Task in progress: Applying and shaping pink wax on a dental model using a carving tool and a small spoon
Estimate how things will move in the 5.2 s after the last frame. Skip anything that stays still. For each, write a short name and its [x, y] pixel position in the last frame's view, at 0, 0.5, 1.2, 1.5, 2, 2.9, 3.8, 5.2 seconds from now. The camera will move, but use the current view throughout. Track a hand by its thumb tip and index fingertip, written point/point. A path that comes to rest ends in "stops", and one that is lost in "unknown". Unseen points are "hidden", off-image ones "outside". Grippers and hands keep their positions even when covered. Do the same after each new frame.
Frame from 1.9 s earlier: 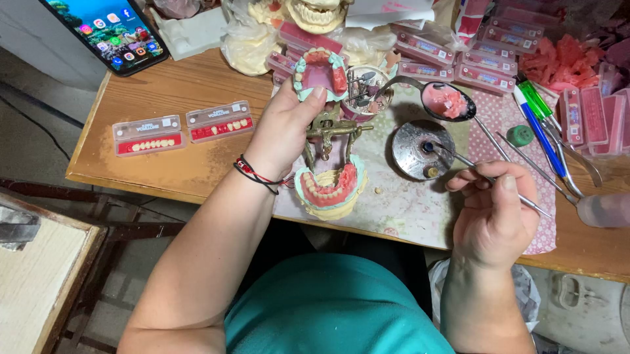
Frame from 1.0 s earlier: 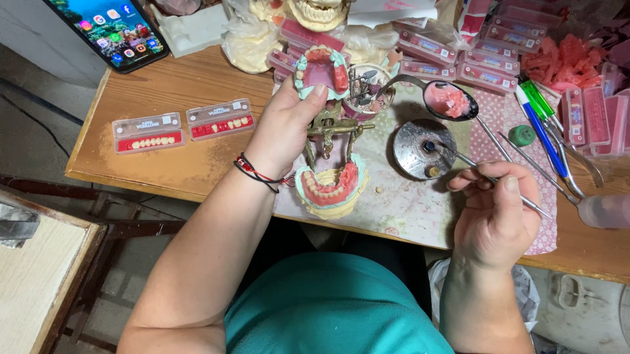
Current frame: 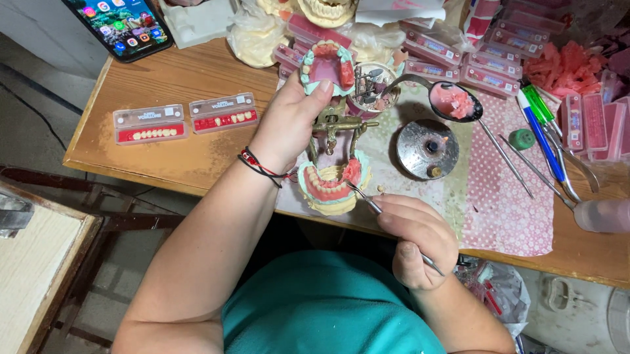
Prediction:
metal wax carving tool: [396, 228] [395, 225] [392, 230] [398, 226] [399, 222] [402, 228] [402, 223] [518, 152]
right hand: [405, 247]/[382, 222] [407, 250]/[384, 223] [402, 254]/[377, 227] [410, 246]/[384, 223] [409, 239]/[383, 216] [415, 247]/[387, 220] [416, 244]/[391, 219] [523, 144]/[500, 133]

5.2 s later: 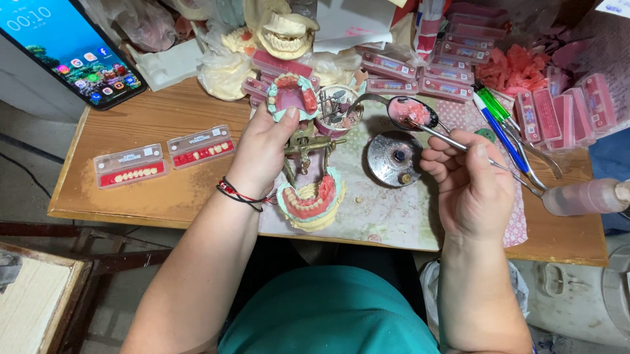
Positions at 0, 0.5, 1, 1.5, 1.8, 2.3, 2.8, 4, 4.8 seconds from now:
metal wax carving tool: [472, 152] [443, 179] [383, 212] [381, 220] [375, 220] [381, 228] [381, 228] [375, 230] [382, 226]
left hand: [294, 110]/[297, 92] [286, 103]/[286, 79] [285, 101]/[286, 81] stops
right hand: [475, 145]/[456, 137] [473, 179]/[445, 173] [403, 219]/[382, 211] [400, 233]/[381, 219] [392, 237]/[374, 222] [401, 244]/[377, 229] [399, 246]/[380, 230] [391, 252]/[370, 231] [404, 245]/[383, 228]

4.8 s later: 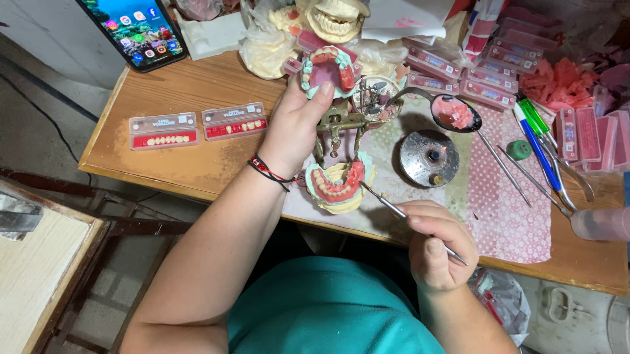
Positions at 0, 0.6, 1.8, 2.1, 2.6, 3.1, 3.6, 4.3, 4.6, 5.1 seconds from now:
metal wax carving tool: [411, 222] [409, 221] [412, 220] [409, 229] [410, 225] [412, 219] [415, 219] [523, 173] [527, 174] [540, 180]
right hand: [433, 244]/[411, 224] [430, 238]/[409, 220] [430, 238]/[412, 220] [427, 248]/[407, 230] [428, 244]/[409, 226] [430, 237]/[414, 220] [436, 237]/[415, 218] [539, 183]/[523, 165] [538, 181]/[523, 168] [560, 193]/[538, 174]

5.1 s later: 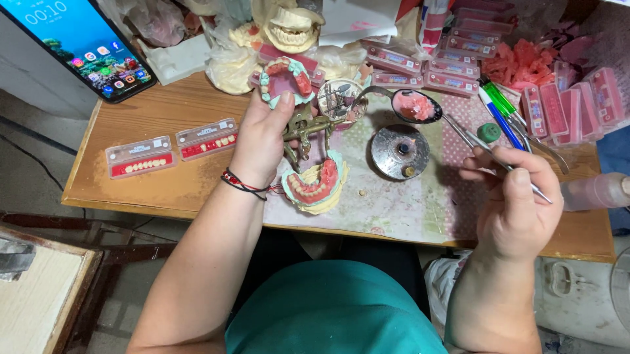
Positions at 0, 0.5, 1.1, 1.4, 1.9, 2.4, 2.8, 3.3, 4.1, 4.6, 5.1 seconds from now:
metal wax carving tool: [499, 160] [457, 178] [446, 178] [446, 178] [446, 178] [446, 178] [446, 178] [446, 178] [446, 178] [446, 178] hidden
dental models on brass articulator: [303, 132] [301, 142] stops
small loose artificial tooth: [362, 192] [362, 192] [362, 192] hidden hidden hidden [316, 169] [317, 158] [311, 174] stops
left hand: [290, 92]/[290, 82] [295, 104]/[290, 87] [290, 100]/[290, 96] [294, 107]/[288, 91] [293, 107]/[286, 85] [290, 108]/[286, 91] stops
right hand: [519, 171]/[501, 155] [460, 181]/[455, 176] [368, 199]/[360, 197] [366, 198]/[364, 198] [365, 202]/[366, 192] [326, 154]/[327, 151] [319, 172]/[316, 166] [329, 154]/[319, 154] [315, 170]/[310, 167] [310, 173]/[304, 171] [310, 167]/[306, 167]

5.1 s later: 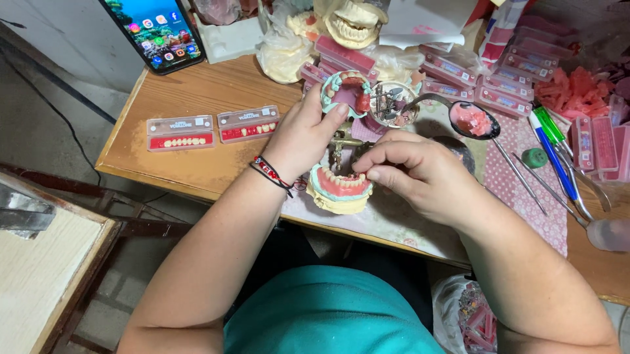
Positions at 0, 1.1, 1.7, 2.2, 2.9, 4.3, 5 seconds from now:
right hand: [363, 170]/[357, 169] [362, 170]/[355, 168] [360, 176]/[354, 172] [359, 176]/[358, 178] [358, 178]/[356, 179] [360, 187]/[355, 177] [361, 185]/[353, 165]

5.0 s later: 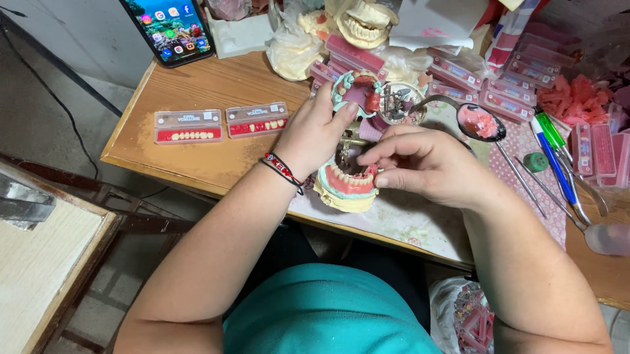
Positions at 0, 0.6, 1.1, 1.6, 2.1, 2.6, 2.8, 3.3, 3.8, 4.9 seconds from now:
dental models on brass articulator: [351, 144] [350, 143] [351, 143] [351, 142] [351, 143] [350, 143] [351, 143] [352, 144] [351, 146] [378, 185]
left hand: [350, 103]/[341, 86] [352, 104]/[341, 85] [351, 102]/[340, 85] [352, 102]/[338, 85] [353, 102]/[339, 84] [351, 103]/[339, 85] [353, 103]/[339, 86] [354, 105]/[344, 88] [360, 100]/[353, 75] [382, 174]/[397, 141]
right hand: [370, 182]/[363, 162] [367, 184]/[367, 175] [369, 182]/[366, 173] [367, 182]/[363, 173] [367, 182]/[362, 173] [367, 182]/[362, 174] [368, 182]/[362, 175] [398, 166]/[382, 140] [469, 217]/[470, 209] [364, 233]/[411, 164]

